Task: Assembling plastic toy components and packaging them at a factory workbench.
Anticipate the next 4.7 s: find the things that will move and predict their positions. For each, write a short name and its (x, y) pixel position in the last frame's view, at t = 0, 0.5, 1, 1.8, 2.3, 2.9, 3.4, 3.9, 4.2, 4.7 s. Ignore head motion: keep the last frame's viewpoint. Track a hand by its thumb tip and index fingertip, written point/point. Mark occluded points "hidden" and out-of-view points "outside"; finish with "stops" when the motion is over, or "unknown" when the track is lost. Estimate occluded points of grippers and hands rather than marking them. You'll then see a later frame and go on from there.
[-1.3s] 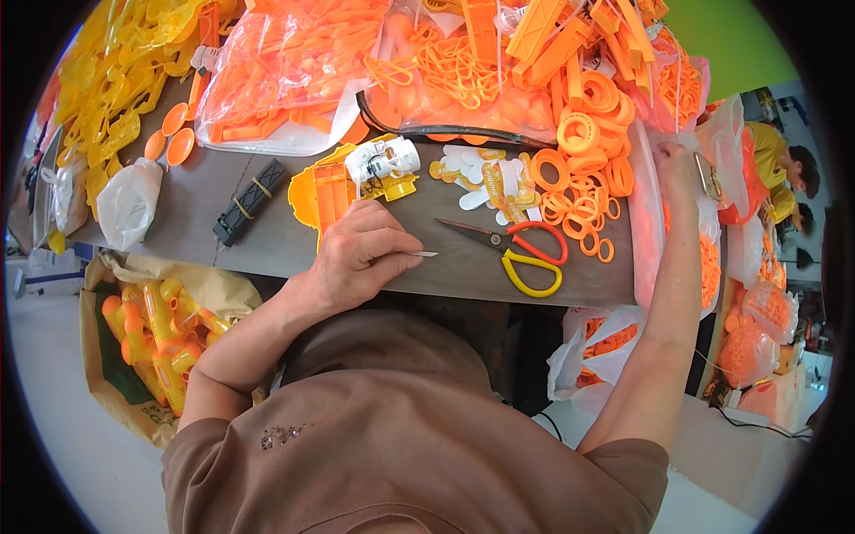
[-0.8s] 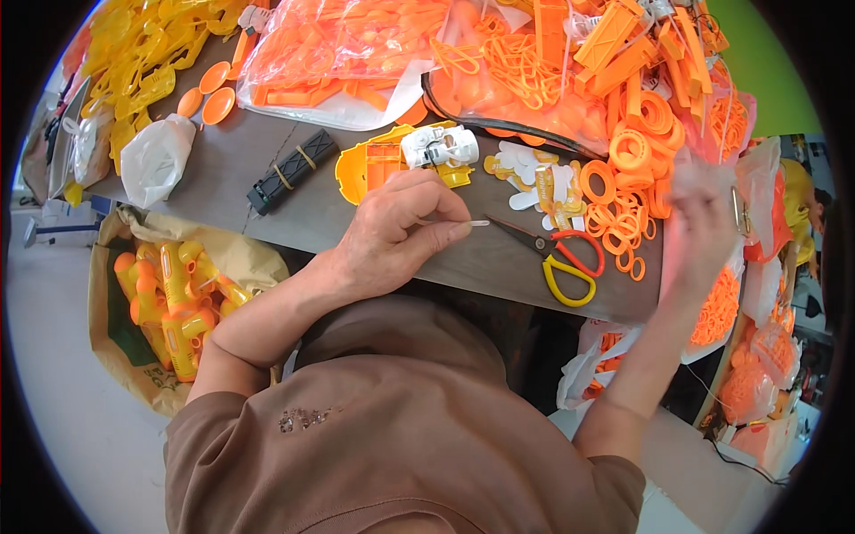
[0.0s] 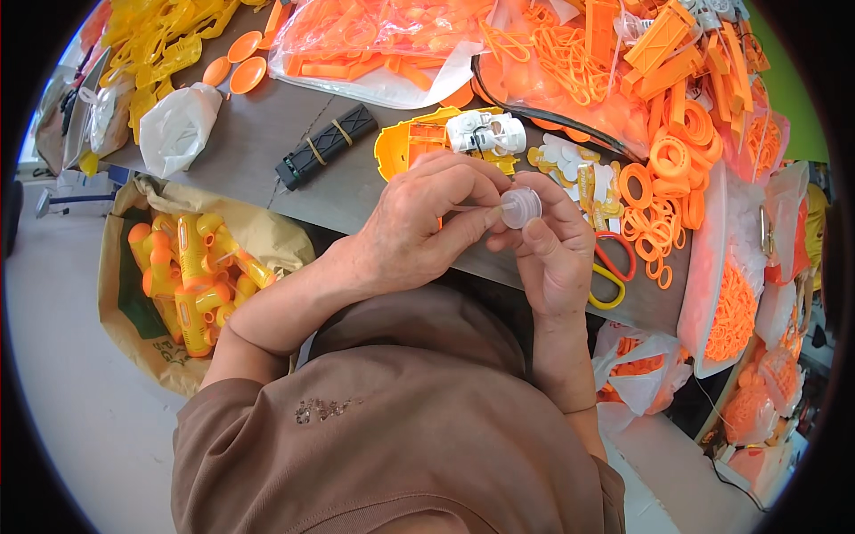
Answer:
yellow and orange toy gun shell with white mechanism: (438, 144) (438, 144) (438, 144) (438, 144) (443, 157) (425, 166) (414, 165) (408, 165) (407, 169) (406, 174)
thin clear plastic tube: (478, 208) hidden hidden (531, 192) (503, 214) (497, 201) (488, 198) (482, 198) (472, 197) (466, 196)
translucent round plastic cap: (520, 207) (503, 213) (474, 226) (493, 161) (492, 169) (475, 165) (467, 160) stops
left hand: (489, 219)/(487, 208) (478, 208)/(479, 206) (475, 245)/(492, 206) (482, 184)/(506, 149) (492, 183)/(504, 155) (468, 176)/(493, 160) (456, 171)/(480, 152) (449, 173)/(473, 152) (453, 164)/(469, 145) (451, 162)/(472, 144)
right hand: (532, 221)/(517, 174) (488, 238)/(514, 188) (492, 241)/(498, 222) (591, 184)/(574, 184) (516, 171)/(519, 172) (517, 178)/(510, 157) (509, 188)/(497, 163) (505, 198)/(496, 162) (483, 204)/(482, 158) (472, 207)/(479, 160)

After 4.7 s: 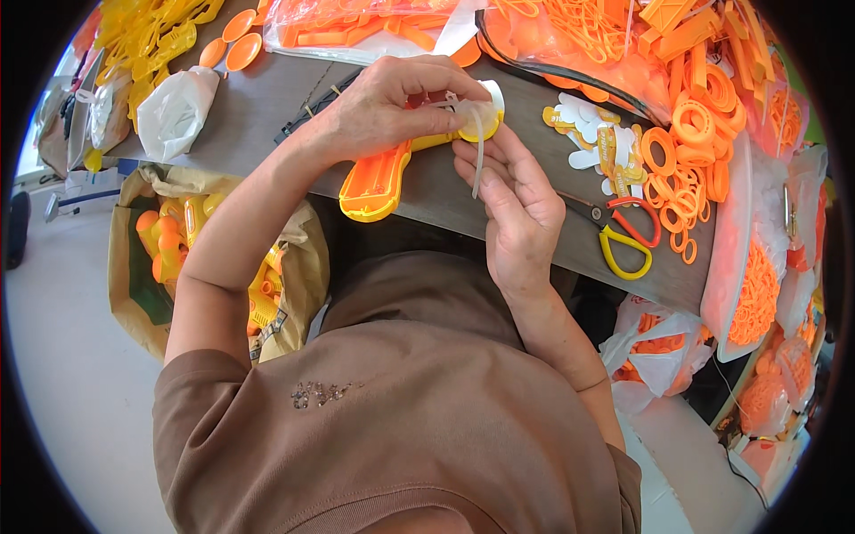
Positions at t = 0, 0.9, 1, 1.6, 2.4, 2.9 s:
yellow and orange toy gun shell with white mechanism: (412, 136) (409, 137) (409, 137) (432, 134) (434, 134) hidden
thin clear plastic tube: (480, 160) (491, 155) (505, 146) (514, 159) (526, 177) (526, 177)
translucent round plastic cap: (474, 116) (475, 115) (475, 115) (491, 125) (512, 139) (512, 139)
left hand: (459, 121)/(481, 102) (463, 117)/(485, 103) (462, 118)/(485, 103) (477, 161)/(524, 135) (426, 181)/(423, 106) unknown
right hand: (485, 169)/(490, 120) (477, 176)/(490, 119) (478, 177)/(490, 119) (496, 147)/(511, 129) (709, 202)/(726, 184) (740, 273)/(737, 268)

